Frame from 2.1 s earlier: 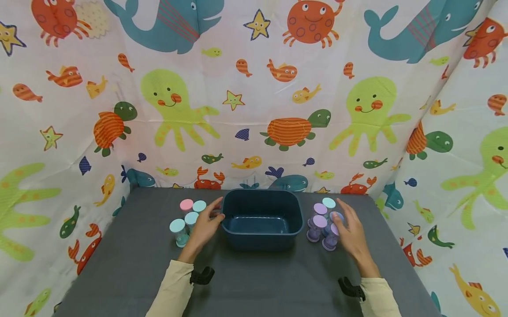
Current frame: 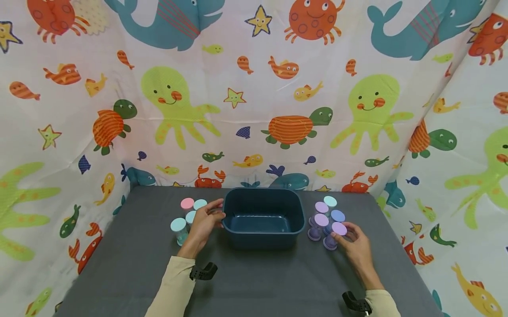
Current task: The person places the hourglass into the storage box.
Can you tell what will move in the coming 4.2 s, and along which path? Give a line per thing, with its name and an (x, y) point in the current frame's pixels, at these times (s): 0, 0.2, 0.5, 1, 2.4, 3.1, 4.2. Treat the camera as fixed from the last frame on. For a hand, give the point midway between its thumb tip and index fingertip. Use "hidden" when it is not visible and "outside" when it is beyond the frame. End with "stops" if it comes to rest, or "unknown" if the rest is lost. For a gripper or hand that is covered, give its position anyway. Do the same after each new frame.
purple hourglass: (334, 236) (335, 237) (337, 236) (335, 228) (297, 202) (267, 199) (248, 205)
right hand: (338, 226) (338, 226) (341, 224) (340, 217) (301, 192) (269, 189) (247, 195)

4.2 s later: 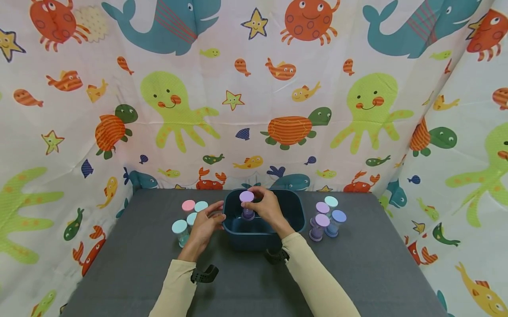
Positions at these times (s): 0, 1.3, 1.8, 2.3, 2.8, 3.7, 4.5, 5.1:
purple hourglass: (248, 206) (242, 213) stops
right hand: (247, 196) (243, 205) (243, 206) (242, 205) (244, 196) (259, 188) (294, 188) (325, 193)

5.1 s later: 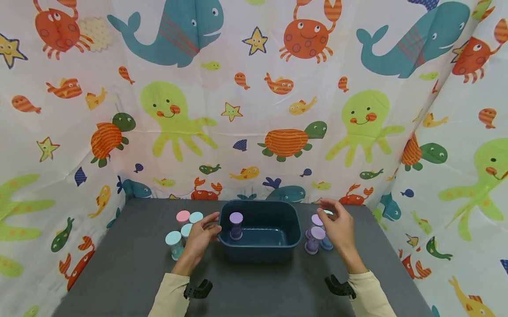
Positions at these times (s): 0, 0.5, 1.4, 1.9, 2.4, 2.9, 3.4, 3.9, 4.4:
blue hourglass: (327, 244) (327, 244) (327, 244) (327, 244) (329, 235) (330, 235) (333, 230) (336, 226) (334, 223)
right hand: (321, 204) (336, 210) (340, 224) (337, 226) (334, 227) (334, 227) (335, 222) (338, 217) (335, 215)

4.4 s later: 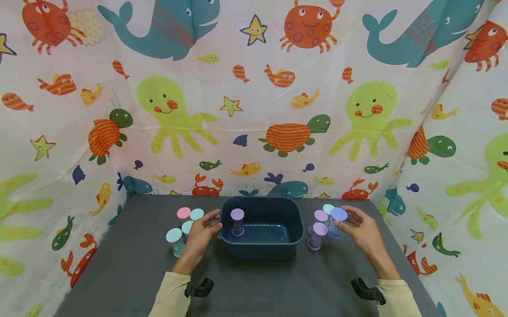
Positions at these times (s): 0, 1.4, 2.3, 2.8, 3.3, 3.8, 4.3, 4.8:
blue hourglass: (337, 224) (335, 210) (301, 207) (280, 210) (267, 212) (258, 214) (254, 217) (252, 221)
right hand: (338, 212) (340, 199) (304, 197) (284, 200) (269, 203) (259, 205) (255, 210) (252, 214)

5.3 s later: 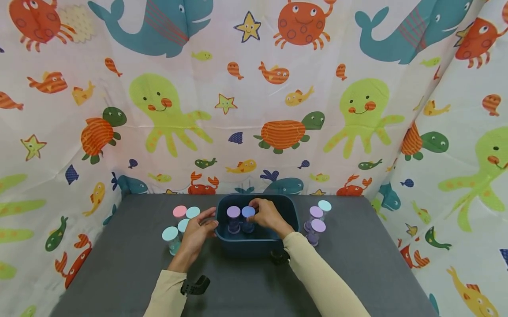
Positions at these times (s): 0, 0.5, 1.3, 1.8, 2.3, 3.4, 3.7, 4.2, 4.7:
right hand: (250, 212) (250, 212) (256, 204) (270, 196) (296, 193) (324, 216) (323, 221) (320, 226) (319, 225)

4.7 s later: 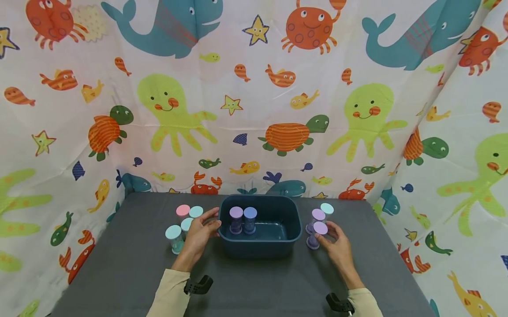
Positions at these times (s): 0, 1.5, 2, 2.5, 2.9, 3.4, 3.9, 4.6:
purple hourglass: (317, 235) (317, 229) (319, 216) (309, 208) (296, 209) (280, 211) (272, 214) (268, 215)
right hand: (321, 227) (321, 219) (323, 206) (314, 199) (300, 200) (284, 202) (275, 205) (269, 207)

